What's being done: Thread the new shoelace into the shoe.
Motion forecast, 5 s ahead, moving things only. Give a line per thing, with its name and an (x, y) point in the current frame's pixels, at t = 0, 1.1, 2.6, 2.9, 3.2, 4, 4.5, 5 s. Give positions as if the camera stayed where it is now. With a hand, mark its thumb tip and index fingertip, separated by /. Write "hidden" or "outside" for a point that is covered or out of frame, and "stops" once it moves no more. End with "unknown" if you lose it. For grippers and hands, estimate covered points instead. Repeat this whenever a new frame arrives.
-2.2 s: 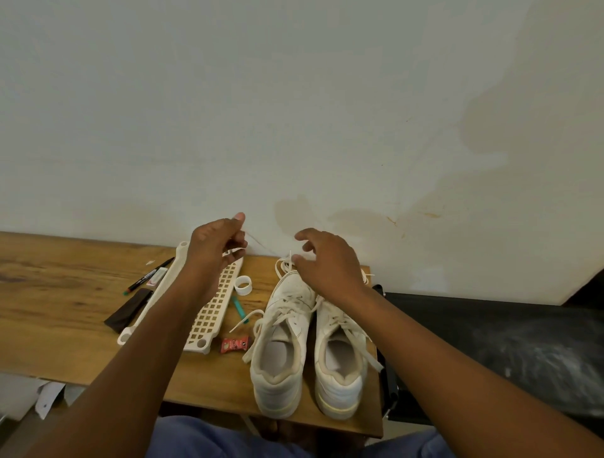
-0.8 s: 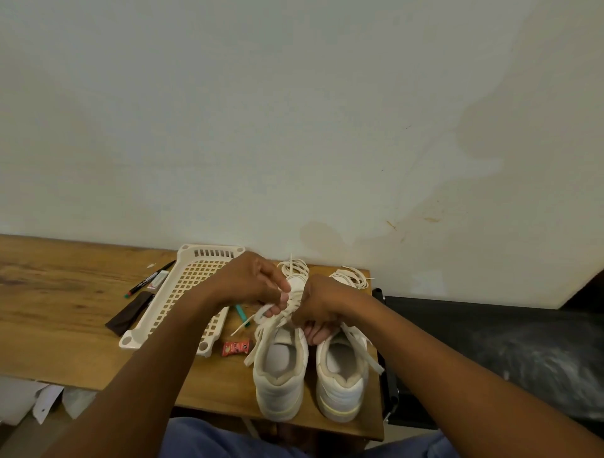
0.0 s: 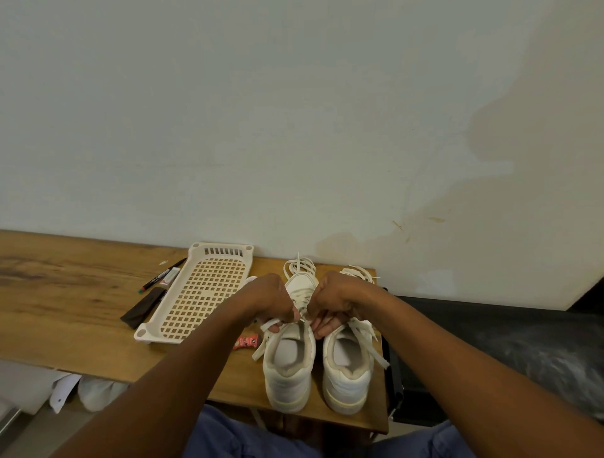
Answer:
left hand: (293, 317)/(286, 315) (289, 330)/(290, 330) (300, 340)/(300, 287) (298, 337)/(300, 289) (293, 338)/(297, 290) (271, 324)/(274, 324) (271, 317)/(275, 318) (267, 316)/(272, 318)
right hand: (312, 318)/(311, 323) (311, 327)/(310, 322) (318, 284)/(323, 271) (314, 319)/(316, 318) (344, 274)/(355, 274) (309, 319)/(313, 318) stops

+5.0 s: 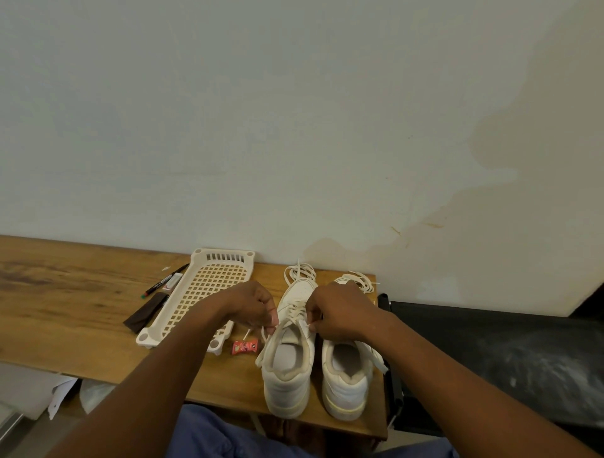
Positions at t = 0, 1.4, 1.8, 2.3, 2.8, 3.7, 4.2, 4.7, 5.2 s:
flat white shoelace: (293, 317) (294, 313) (292, 299) (294, 253) (294, 243) (297, 218) (304, 223) (310, 221) (320, 219)
left hand: (267, 320)/(272, 322) (273, 301)/(273, 305) (278, 261)/(281, 254) (283, 178)/(284, 167) (280, 129)/(279, 117) (284, 105)/(280, 95) (285, 124)/(282, 111) (309, 267)/(316, 237) (307, 322)/(304, 300)
right hand: (312, 324)/(310, 324) (317, 303)/(307, 304) (305, 265)/(298, 259) (310, 178)/(303, 172) (309, 135)/(314, 121) (306, 95)/(304, 96) (300, 121)/(298, 118) (323, 101)/(313, 102) (343, 100)/(332, 105)

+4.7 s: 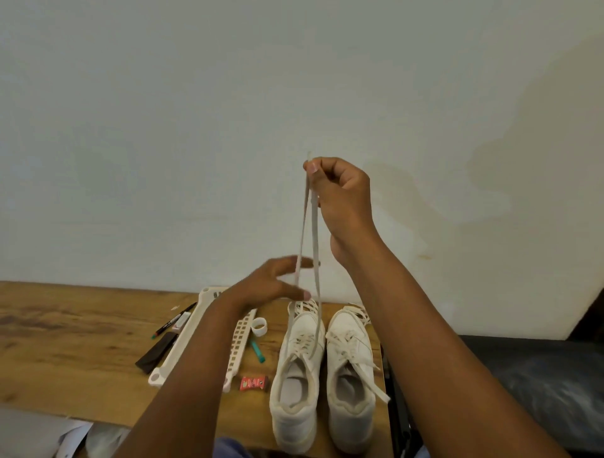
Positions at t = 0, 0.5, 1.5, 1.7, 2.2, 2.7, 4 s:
flat white shoelace: (308, 264) (316, 262) (313, 256) (312, 257) (309, 258) (294, 327) (303, 333)
left hand: (310, 304)/(315, 275) (310, 357)/(307, 335) (313, 361)/(305, 336) (313, 366)/(304, 337) (325, 333)/(324, 321) (291, 298)/(290, 315) (310, 300)/(303, 319)
right hand: (313, 168)/(305, 169) (329, 166)/(320, 169) (328, 145)/(321, 148) (326, 145)/(320, 148) (318, 156)/(309, 157) (307, 264)/(318, 248) (311, 311)/(316, 303)

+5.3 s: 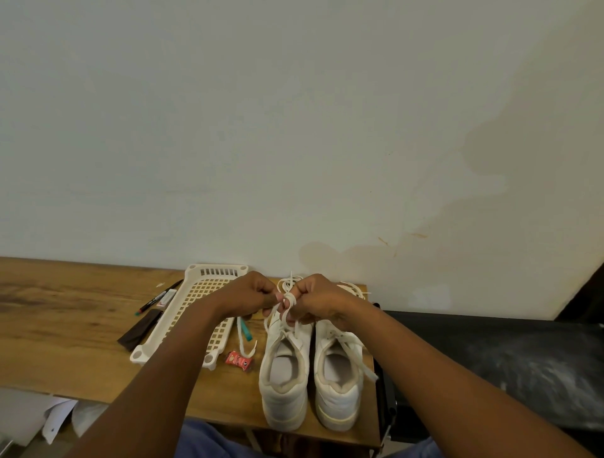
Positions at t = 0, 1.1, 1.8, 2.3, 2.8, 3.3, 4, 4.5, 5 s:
flat white shoelace: (286, 310) (292, 326) (290, 313) (289, 330) (285, 325) (287, 325) (279, 312) stops
left hand: (281, 293)/(272, 308) (258, 317)/(253, 324) (248, 318)/(246, 319) (249, 331)/(261, 320) (268, 321)/(269, 325) (254, 342)/(257, 338) (277, 290)/(277, 303) (276, 304)/(277, 294) (278, 304)/(274, 281)
right hand: (291, 319)/(290, 311) (340, 280)/(348, 305) (333, 280)/(333, 293) (336, 308)/(347, 297) (298, 332)/(307, 332) (316, 336)/(320, 337) (289, 295)/(288, 307) (282, 305)/(280, 291) (277, 309)/(279, 282)

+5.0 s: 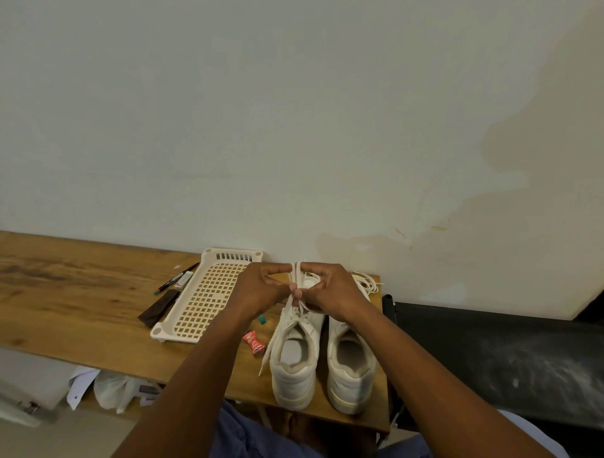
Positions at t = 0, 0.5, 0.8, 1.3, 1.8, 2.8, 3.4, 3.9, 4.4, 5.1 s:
white sneaker (left foot): (295, 347) (295, 347) (295, 347) (295, 347) (295, 347) (295, 347) (295, 347) (295, 347) (295, 347) (306, 319)
white sneaker (right foot): (351, 351) (351, 351) (351, 351) (351, 351) (351, 351) (351, 351) (351, 351) (351, 351) (351, 351) (354, 322)
flat white shoelace: (296, 297) (297, 296) (298, 295) (301, 309) (301, 308) (304, 310) (305, 311) (304, 308) (301, 313) (305, 309)
left hand: (295, 289)/(291, 267) (294, 300)/(291, 264) (299, 298)/(299, 261) (299, 299)/(295, 260) (292, 298)/(290, 264) (300, 307)/(298, 301) (303, 304)/(289, 312) (301, 294)/(290, 300) (290, 299)/(280, 302) (329, 339)/(307, 339)
right hand: (293, 294)/(296, 268) (297, 309)/(300, 263) (293, 302)/(300, 259) (297, 300)/(302, 299) (296, 303)/(302, 297) (300, 304)/(303, 294) (304, 305)/(309, 299) (301, 308)/(306, 302) (311, 335)/(313, 329) (326, 340)/(340, 338)

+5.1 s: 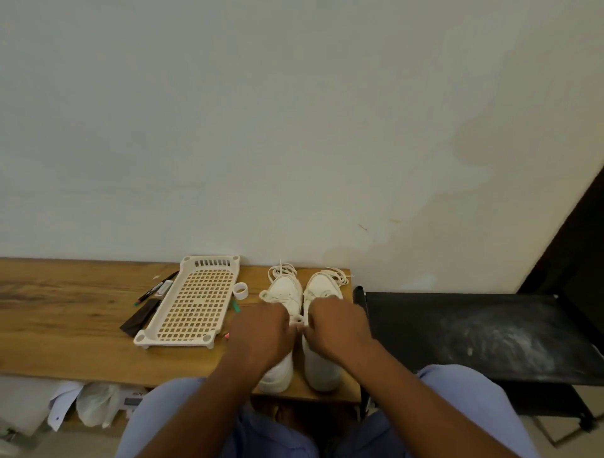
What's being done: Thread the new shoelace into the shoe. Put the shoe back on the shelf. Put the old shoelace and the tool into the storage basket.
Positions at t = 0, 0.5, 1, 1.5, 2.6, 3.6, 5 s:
white sneaker (left foot): (280, 310) (280, 320) (287, 306) (363, 251) (450, 323) (462, 318) (462, 318)
white sneaker (right foot): (323, 308) (327, 324) (336, 307) (416, 251) (500, 329) (503, 322) (503, 322)
flat white shoelace: (280, 299) (280, 299) (286, 289) (360, 233) (452, 308) (456, 310) (456, 310)
left hand: (301, 324)/(282, 327) (296, 367)/(286, 344) (305, 343)/(299, 334) (408, 296)/(390, 287) (494, 360)/(487, 348) (345, 296)/(340, 285) (325, 289)/(325, 276)
right hand: (299, 326)/(312, 323) (321, 358)/(319, 353) (336, 342)/(333, 342) (426, 299)/(422, 292) (521, 373)/(517, 347) (372, 278)/(373, 276) (340, 278)/(340, 278)

